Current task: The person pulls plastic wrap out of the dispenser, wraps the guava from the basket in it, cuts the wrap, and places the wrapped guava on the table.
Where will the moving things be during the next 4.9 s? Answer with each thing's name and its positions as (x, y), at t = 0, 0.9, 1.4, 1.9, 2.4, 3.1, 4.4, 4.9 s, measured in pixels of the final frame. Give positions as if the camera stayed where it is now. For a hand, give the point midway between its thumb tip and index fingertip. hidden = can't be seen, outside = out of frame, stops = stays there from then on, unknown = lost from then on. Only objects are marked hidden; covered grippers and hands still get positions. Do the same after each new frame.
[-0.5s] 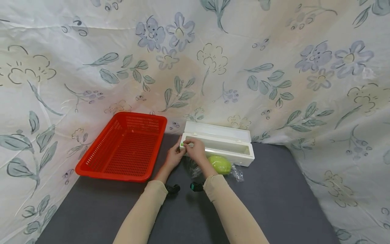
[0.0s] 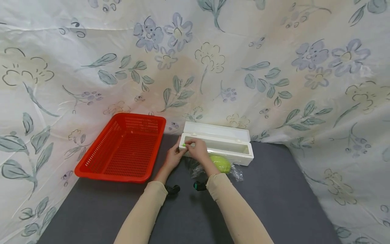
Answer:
small green slide cutter: (184, 145) (190, 145) (194, 146) (195, 145) (200, 147) (216, 149) (235, 152) (236, 152)
right hand: (186, 144) (192, 145) (196, 146) (196, 146) (202, 147) (217, 149) (237, 152) (239, 153)

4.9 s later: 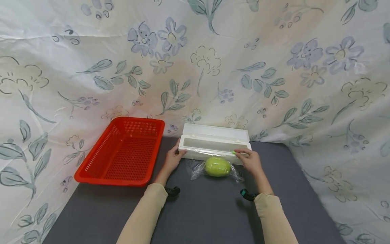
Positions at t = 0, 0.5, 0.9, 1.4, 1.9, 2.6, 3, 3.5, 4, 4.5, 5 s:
small green slide cutter: (235, 152) (245, 153) (249, 154) stops
left hand: (184, 145) (184, 144) (184, 145) (182, 144) (180, 149) (188, 154) (190, 152) (189, 153) (191, 153) (192, 154) (190, 160)
right hand: (237, 153) (249, 154) (253, 155) (255, 155) (257, 159) (248, 162) (241, 160) stops

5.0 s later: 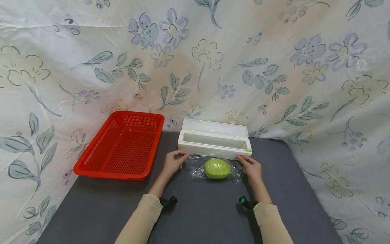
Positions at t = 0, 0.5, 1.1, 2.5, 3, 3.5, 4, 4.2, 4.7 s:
left hand: (190, 155) (188, 155) (188, 156) (187, 155) (189, 156) (189, 159) (188, 162) (188, 162) (188, 165)
right hand: (240, 156) (240, 155) (240, 153) (244, 154) (246, 157) (247, 162) (251, 164) (251, 165) (251, 168)

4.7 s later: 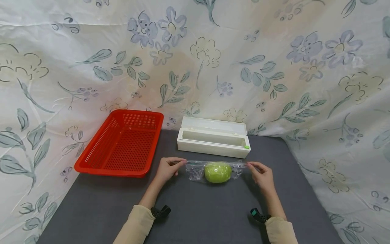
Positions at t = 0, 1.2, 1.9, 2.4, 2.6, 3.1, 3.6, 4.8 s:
left hand: (187, 163) (186, 176) (187, 180) (189, 179) (190, 178) (191, 172) (213, 170) (210, 166)
right hand: (250, 165) (253, 178) (245, 181) (243, 178) (244, 179) (252, 173) (231, 170) (224, 172)

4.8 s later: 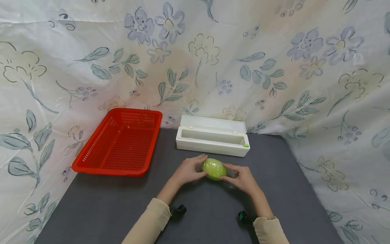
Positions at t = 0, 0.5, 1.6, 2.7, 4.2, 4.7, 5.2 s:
right hand: (223, 171) (227, 171) (224, 168) (225, 170) (231, 166) (226, 165) (225, 163)

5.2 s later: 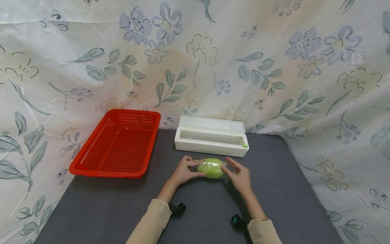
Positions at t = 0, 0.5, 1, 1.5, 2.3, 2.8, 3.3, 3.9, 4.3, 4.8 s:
left hand: (205, 168) (205, 168) (205, 168) (204, 167) (201, 164) (202, 166) (202, 167) (204, 168) (204, 165) (199, 160)

